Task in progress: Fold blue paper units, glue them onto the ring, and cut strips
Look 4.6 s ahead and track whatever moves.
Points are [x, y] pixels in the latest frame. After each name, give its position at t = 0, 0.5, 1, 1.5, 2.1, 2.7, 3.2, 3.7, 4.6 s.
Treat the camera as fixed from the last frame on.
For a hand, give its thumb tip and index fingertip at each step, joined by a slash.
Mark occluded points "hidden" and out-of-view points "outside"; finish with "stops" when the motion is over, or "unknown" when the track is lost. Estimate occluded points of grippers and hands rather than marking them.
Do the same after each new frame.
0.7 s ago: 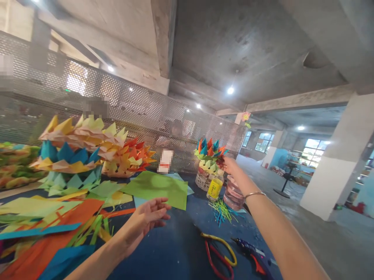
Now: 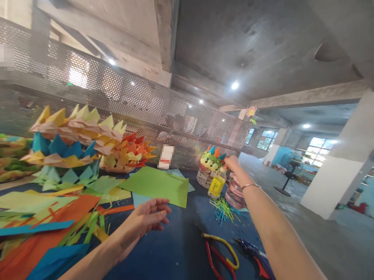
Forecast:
small bright blue paper piece: [63, 260] [63, 260] [63, 260] [63, 260] [63, 260] outside [88, 238] [86, 242] [86, 242]
wide orange paper strip: [51, 236] [51, 236] [51, 236] [51, 236] [51, 236] [51, 236] [51, 236] [45, 240] [135, 200]
left hand: [169, 209]/[169, 202] [173, 227]/[174, 223] [139, 277]/outside [55, 275]/[71, 251] [90, 216]/[99, 205] outside/[74, 262] [96, 203]/[98, 194] [106, 182]/[106, 175] [128, 187]/[131, 184]
right hand: [224, 157]/[224, 159] [218, 178]/[217, 178] [217, 268]/[211, 263] [219, 276]/[214, 261] [218, 279]/[213, 264] [218, 277]/[213, 263] [219, 278]/[213, 264] [219, 278]/[213, 265] [209, 276]/[205, 273]

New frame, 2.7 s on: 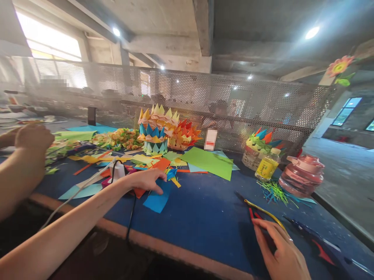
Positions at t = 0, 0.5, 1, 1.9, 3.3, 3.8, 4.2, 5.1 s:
small bright blue paper piece: [157, 198] [169, 183] [168, 184] [168, 184] [195, 177] [166, 170] stops
wide orange paper strip: [157, 170] [157, 170] [155, 173] [192, 159] [222, 210] [188, 197] [166, 184] [161, 173]
lime green paper sheet: [209, 162] [209, 162] [209, 162] [209, 162] [209, 162] [209, 162] [209, 162] [201, 158]
left hand: [163, 193]/[166, 187] [170, 164]/[170, 160] [173, 153]/[173, 149] [186, 155]/[187, 153] [192, 175]/[190, 171] [167, 149]/[167, 147] [180, 135]/[182, 135] [186, 181]/[188, 183]
right hand: [259, 229]/[255, 222] [259, 227]/[255, 221] [260, 229]/[255, 223] [249, 224]/[247, 224] [234, 210]/[232, 206] [193, 186]/[189, 176] [168, 169]/[167, 172] [213, 173]/[214, 169]

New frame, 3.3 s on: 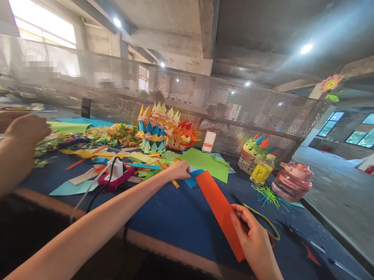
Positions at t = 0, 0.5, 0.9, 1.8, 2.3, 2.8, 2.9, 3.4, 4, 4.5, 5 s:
small bright blue paper piece: [193, 178] [167, 170] [167, 170] [167, 170] hidden hidden hidden hidden hidden hidden hidden
wide orange paper strip: [221, 212] [188, 199] [165, 184] [160, 173] stops
lime green paper sheet: [207, 163] [207, 163] [207, 163] [199, 159] [210, 147] [232, 140] [237, 138] [239, 113] [191, 172] [219, 171] [219, 171]
light blue paper sheet: [195, 168] [195, 168] [195, 168] [195, 168] [195, 168] [204, 160] [206, 158] [212, 172] [202, 202] [201, 179] [204, 161]
left hand: [190, 176]/[188, 172] [169, 149]/[168, 147] [185, 137]/[186, 136] [185, 182]/[187, 184] [183, 170]/[184, 171] [196, 168]/[196, 164] [196, 165]/[195, 161] [184, 173]/[185, 179] [159, 199]/[171, 201] [174, 159]/[178, 161] [174, 147]/[187, 141]
right hand: [233, 212]/[230, 209] [194, 187]/[190, 177] [169, 170]/[167, 172] [211, 175]/[211, 171] [230, 159]/[233, 156] [257, 154]/[262, 157] [260, 153]/[266, 159] [256, 148]/[256, 159] [211, 184]/[210, 179] [235, 189]/[232, 193] [247, 161]/[236, 149]

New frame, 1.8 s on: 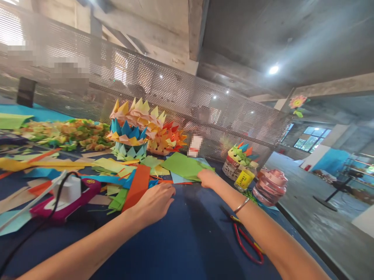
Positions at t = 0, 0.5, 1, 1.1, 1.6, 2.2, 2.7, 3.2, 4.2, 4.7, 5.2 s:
lime green paper sheet: [186, 166] [199, 154] [222, 148] [226, 146] [234, 122] [178, 185] [214, 187] stops
light blue paper sheet: [180, 178] [180, 178] [193, 168] [195, 167] [207, 189] [197, 234] [199, 207] [202, 182] [206, 175] [200, 229] [194, 262]
red and yellow handled scissors: [247, 240] [247, 240] [247, 240] [247, 240] [247, 240] [247, 240] [247, 240] [247, 240] [256, 244] outside [255, 246]
left hand: [171, 197]/[173, 198] [169, 182]/[170, 182] [183, 177]/[182, 172] [183, 174]/[181, 169] [171, 189]/[172, 194] [137, 231]/[154, 228] [162, 176]/[165, 177] [164, 163]/[181, 155] [170, 124]/[179, 112] [139, 226]/[159, 209] outside
right hand: [198, 184]/[198, 179] [219, 167]/[222, 164] [247, 163]/[250, 167] [250, 163]/[255, 168] [250, 160]/[249, 171] [200, 197]/[198, 191] [232, 210]/[228, 214] [243, 175]/[230, 160] [253, 248]/[252, 229] [262, 264]/[247, 252] [256, 243]/[251, 226]

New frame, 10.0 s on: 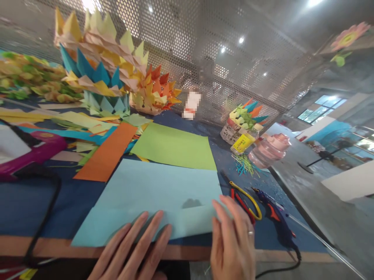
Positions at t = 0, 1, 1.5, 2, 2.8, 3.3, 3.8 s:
light blue paper sheet: [158, 201] [155, 200] [160, 203] [169, 200] [166, 200] [166, 205] outside
right hand: [210, 221]/[210, 203] [192, 254]/[187, 223] [204, 275]/[227, 223] [208, 254]/[216, 219] [198, 249]/[199, 215] [221, 235]/[201, 225] [258, 236]/[242, 229]

